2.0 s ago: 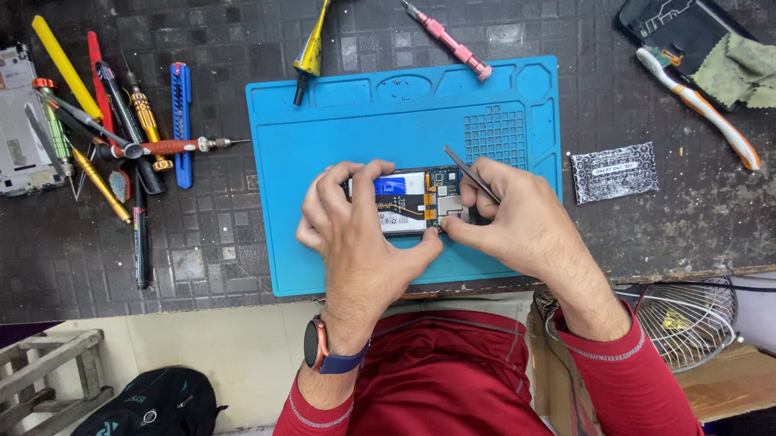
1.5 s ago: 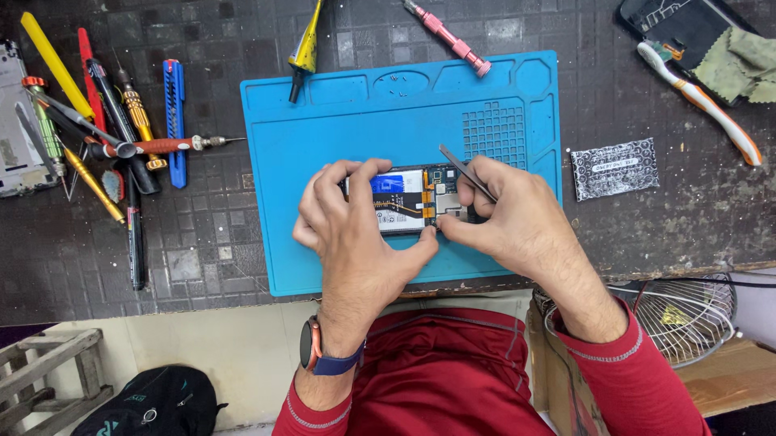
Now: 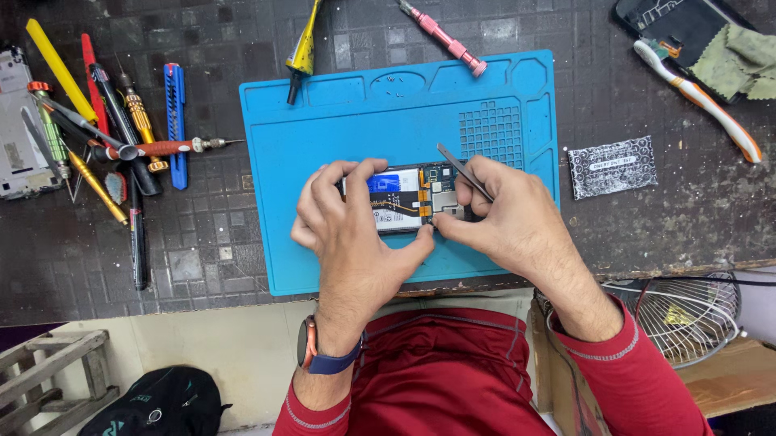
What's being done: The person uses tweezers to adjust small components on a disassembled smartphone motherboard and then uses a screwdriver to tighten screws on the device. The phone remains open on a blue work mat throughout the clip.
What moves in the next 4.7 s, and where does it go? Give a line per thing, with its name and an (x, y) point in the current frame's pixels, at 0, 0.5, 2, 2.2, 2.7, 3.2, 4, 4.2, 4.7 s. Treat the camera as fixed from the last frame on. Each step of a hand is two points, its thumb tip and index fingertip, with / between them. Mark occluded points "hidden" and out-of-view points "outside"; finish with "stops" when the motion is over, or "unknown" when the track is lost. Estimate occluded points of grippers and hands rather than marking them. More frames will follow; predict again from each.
metal tweezers: (468, 176) (468, 174) (470, 179) (479, 170) (553, 212) (518, 230) (537, 225) (534, 227) (516, 224)
right hand: (441, 222)/(472, 205) (441, 222)/(472, 205) (448, 221)/(473, 208) (455, 197)/(465, 194) (527, 219)/(528, 210) (501, 236)/(512, 227) (523, 224)/(530, 214) (510, 236)/(524, 218) (487, 230)/(509, 213)

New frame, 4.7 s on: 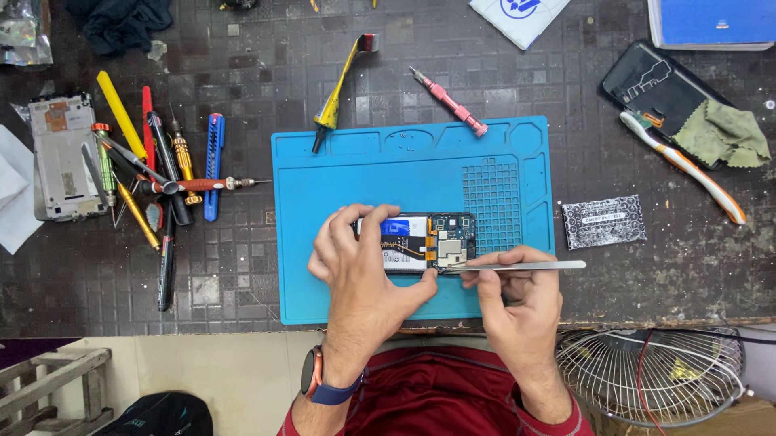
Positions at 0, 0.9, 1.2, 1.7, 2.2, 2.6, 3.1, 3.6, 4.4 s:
metal tweezers: (512, 266) (506, 268) (505, 270) (505, 269) (523, 252) (507, 261) stops
right hand: (484, 271)/(505, 256) (476, 272)/(498, 257) (475, 273)/(496, 257) (474, 273)/(497, 256) (498, 262)/(504, 248) (475, 268)/(486, 254) stops

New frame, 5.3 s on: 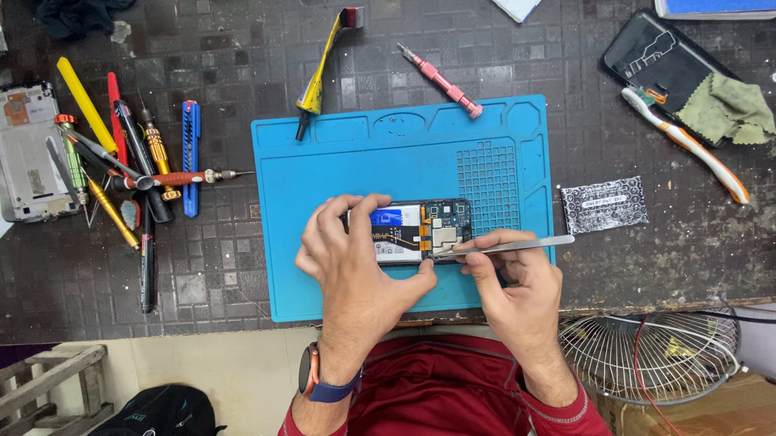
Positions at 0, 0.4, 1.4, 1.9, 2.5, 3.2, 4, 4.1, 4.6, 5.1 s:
metal tweezers: (503, 247) (502, 248) (499, 245) (501, 246) (504, 244) (501, 243) (504, 244) (507, 242) (512, 214) (511, 236)
right hand: (470, 255)/(482, 241) (470, 255)/(481, 240) (467, 255)/(479, 239) (467, 254)/(479, 240) (473, 251)/(484, 240) (469, 251)/(481, 240) (472, 249)/(483, 238) (481, 246)/(491, 237) (505, 228)/(492, 231) (487, 247)/(494, 231)

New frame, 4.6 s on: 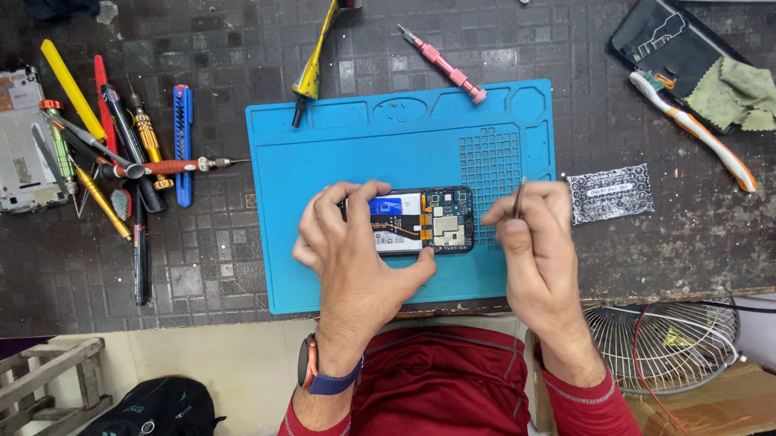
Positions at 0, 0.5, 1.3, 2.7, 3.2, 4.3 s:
metal tweezers: (518, 203) (515, 226) (509, 230) (507, 226) stops
right hand: (510, 218)/(496, 221) (490, 237)/(498, 221) (482, 239)/(492, 225) (480, 236)/(489, 220) (479, 237)/(488, 220) (481, 231)/(490, 216)

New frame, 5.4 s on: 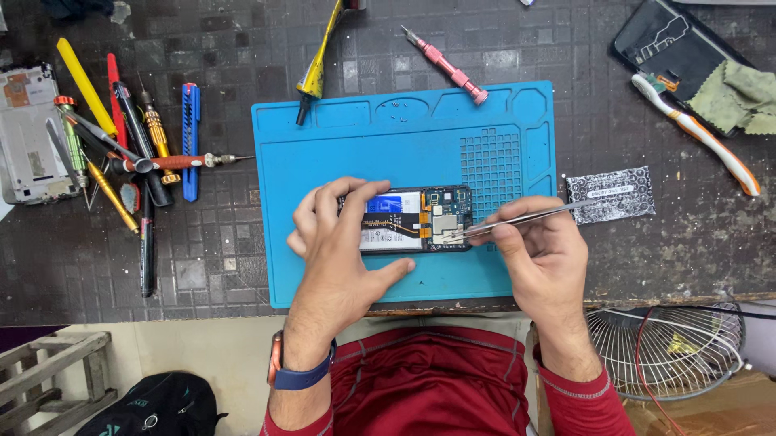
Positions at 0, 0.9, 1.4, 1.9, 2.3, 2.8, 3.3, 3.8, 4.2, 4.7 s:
metal tweezers: (530, 216) (546, 222) (585, 197) (582, 203) (580, 200) (581, 198) (583, 195) (581, 198) stops
opened smartphone with exposed battery and motherboard: (399, 220) (416, 230) (441, 216) (429, 235) (430, 227) (432, 230) (434, 223) stops
left hand: (411, 270)/(387, 190) (425, 278)/(401, 197) (464, 247)/(465, 184) (480, 228)/(489, 197) (456, 239)/(499, 185) (457, 277)/(517, 183) (458, 263)/(514, 179) (452, 241)/(512, 183) (467, 255)/(508, 183) (466, 249)/(506, 181)
right hand: (497, 227)/(506, 212) (517, 230)/(521, 216) (574, 203)/(565, 190) (570, 208)/(559, 195) (573, 204)/(561, 193) (580, 197)/(567, 185) (566, 201)/(567, 185) (564, 203)/(564, 189) stops

